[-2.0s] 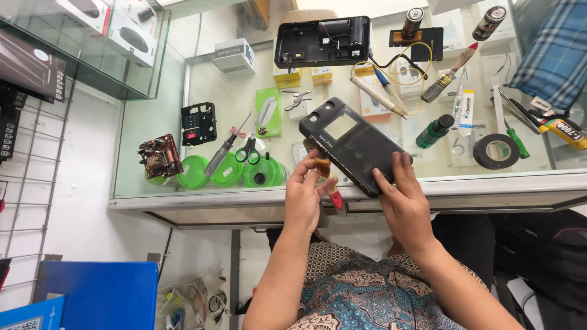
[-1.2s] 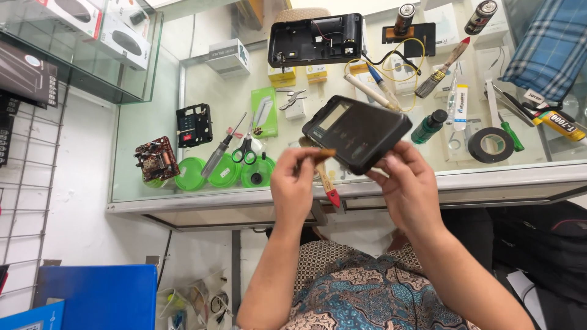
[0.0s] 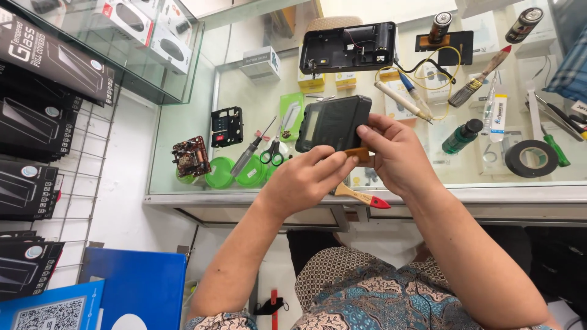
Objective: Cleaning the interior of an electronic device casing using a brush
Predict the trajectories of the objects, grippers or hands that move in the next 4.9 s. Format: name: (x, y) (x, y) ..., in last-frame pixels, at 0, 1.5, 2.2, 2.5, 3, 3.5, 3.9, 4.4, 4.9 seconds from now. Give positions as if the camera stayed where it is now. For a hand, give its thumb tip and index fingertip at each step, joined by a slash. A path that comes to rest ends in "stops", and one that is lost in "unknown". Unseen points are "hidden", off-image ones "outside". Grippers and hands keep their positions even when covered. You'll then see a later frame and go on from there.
black radio front casing with window: (332, 124) (372, 146) (370, 142) (369, 143) (376, 147) (366, 140) (361, 146) (367, 145) (361, 128)
small orange-brown sponge: (358, 155) (360, 84) (392, 175) (379, 196) (364, 93) (386, 184) (377, 196) (380, 195) (354, 172)
left hand: (345, 165)/(353, 162) (345, 100)/(356, 84) (373, 189)/(390, 183) (369, 185)/(380, 178) (358, 106)/(366, 94) (372, 200)/(392, 188) (360, 196)/(369, 184) (367, 195)/(375, 182) (338, 179)/(347, 169)
right hand: (360, 129)/(354, 119) (395, 199)/(385, 188) (393, 199)/(384, 191) (394, 200)/(384, 194) (395, 200)/(386, 191) (394, 199)/(389, 198) (421, 198)/(410, 189) (359, 131)/(357, 127) (371, 165)/(366, 157)

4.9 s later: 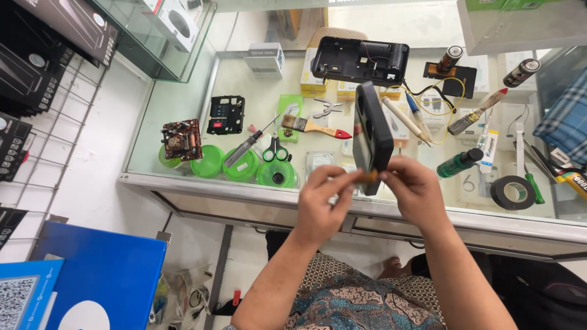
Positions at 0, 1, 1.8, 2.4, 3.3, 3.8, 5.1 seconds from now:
black radio front casing with window: (372, 136) (368, 143) (360, 144) (369, 148) (381, 164) (367, 170) (365, 171)
small orange-brown sponge: (369, 176) (390, 144) (380, 133) (391, 173) (332, 195) (322, 171) (406, 153)
left hand: (351, 181)/(362, 172) (364, 159)/(389, 143) (360, 148)/(382, 137) (370, 188)/(392, 178) (322, 201)/(331, 198) (309, 176)/(317, 170) (393, 166)/(405, 159)
right hand: (379, 173)/(377, 164) (380, 183)/(376, 182) (376, 182)/(371, 180) (397, 163)/(393, 156) (405, 176)/(405, 172) (383, 213)/(377, 213) (386, 204)/(425, 146)

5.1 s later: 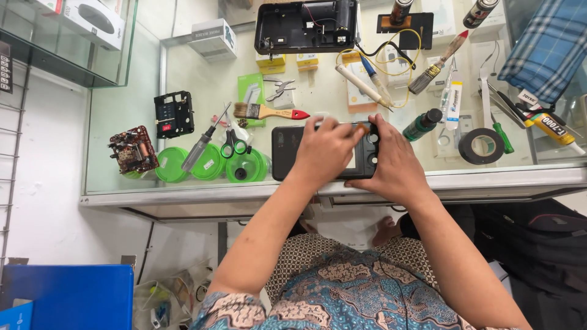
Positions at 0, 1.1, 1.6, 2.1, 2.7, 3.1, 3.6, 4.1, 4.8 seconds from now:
black radio front casing with window: (325, 152) (325, 152) (321, 153) (320, 154) (319, 156) (324, 156) (325, 162) (322, 164) (317, 165)
small orange-brown sponge: (361, 127) (364, 120) (373, 159) (369, 150) (365, 139) (363, 132) (377, 124) (375, 138) hidden
left hand: (350, 144)/(361, 134) (356, 136)/(363, 126) (365, 165)/(367, 164) (373, 165)/(371, 167) (360, 176)/(374, 175) (348, 138)/(361, 133) (373, 113)/(375, 112) (368, 130)/(366, 136) (362, 137)/(363, 140)

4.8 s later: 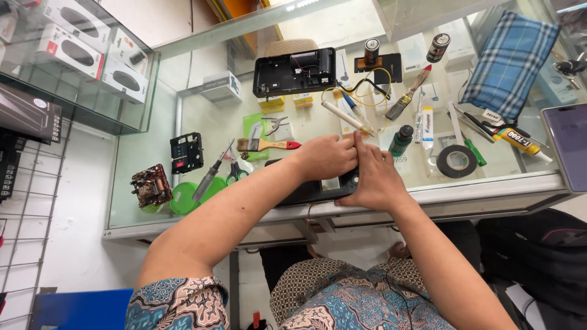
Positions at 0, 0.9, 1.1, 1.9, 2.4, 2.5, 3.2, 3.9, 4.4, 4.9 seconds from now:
black radio front casing with window: (312, 185) (307, 175) (313, 173) (312, 174) stops
small orange-brown sponge: hidden hidden (326, 140) (327, 162) (327, 178) (339, 190) (336, 208) (333, 225) (323, 154) hidden
left hand: (348, 158)/(350, 160) (356, 161)/(360, 156) (319, 142)/(324, 134) (341, 158)/(343, 156) (313, 184)/(320, 174) (323, 194)/(330, 183) (348, 229)/(346, 215) (325, 232)/(325, 227) (316, 163)/(321, 155) (333, 181)/(341, 172)
right hand: (335, 205)/(359, 132) (334, 203)/(362, 134) (336, 204)/(362, 131) (337, 203)/(364, 131) (351, 183)/(352, 141) (375, 174)/(345, 158) (355, 216)/(353, 209) (366, 226)/(355, 207) (331, 205)/(348, 139) (332, 201)/(352, 139)

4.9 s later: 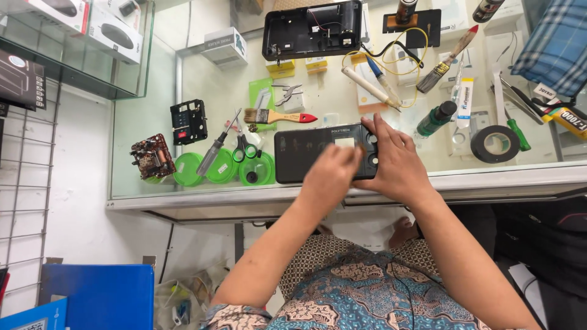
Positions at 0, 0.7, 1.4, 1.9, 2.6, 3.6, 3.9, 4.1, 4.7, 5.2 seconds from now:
small orange-brown sponge: hidden hidden (352, 126) (349, 123) hidden (329, 167) hidden hidden hidden (302, 184)
left hand: (351, 164)/(361, 153) (313, 134)/(319, 120) (343, 142)/(354, 129) (340, 140)/(351, 124) (354, 167)/(363, 155) (321, 183)/(329, 170) (332, 146)/(339, 132) (356, 151)/(364, 140) (303, 137)/(306, 128) (298, 202)/(297, 189)
right hand: (349, 185)/(377, 117) (351, 188)/(378, 114) (351, 186)/(387, 112) (352, 186)/(385, 113) (355, 175)/(384, 113) (353, 187)/(382, 113) (350, 189)/(381, 114) (352, 185)/(382, 115) (349, 189)/(381, 114) (358, 186)/(376, 132)

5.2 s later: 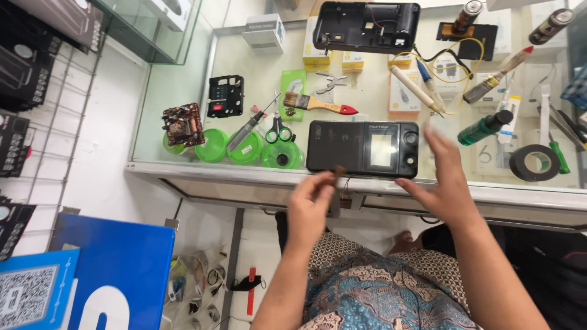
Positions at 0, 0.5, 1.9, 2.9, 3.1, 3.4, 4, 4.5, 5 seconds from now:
black radio front casing with window: (362, 148) (362, 148) (231, 28) (243, 50) stops
black radio back casing with wires: (366, 27) (366, 27) (366, 27) (366, 27) (367, 28) (366, 28) (332, 92) (356, 152) (361, 137)
small orange-brown sponge: (338, 171) (432, 186) (441, 160) hidden hidden hidden hidden hidden (440, 169)
left hand: (330, 188)/(332, 175) (381, 186)/(376, 169) (213, 17)/(239, 5) (275, 32)/(232, 20) (311, 30)/(302, 37) (317, 36)/(312, 41) (267, 109)/(266, 116) (298, 160)/(300, 161) (294, 151)/(294, 151)
right hand: (395, 181)/(425, 130) (432, 187)/(437, 176) (436, 161)/(447, 145) (432, 160)/(439, 147) (430, 161)/(437, 147) (429, 159)/(433, 149) (448, 171)/(450, 157) (431, 165)/(425, 152) (459, 200)/(453, 189)

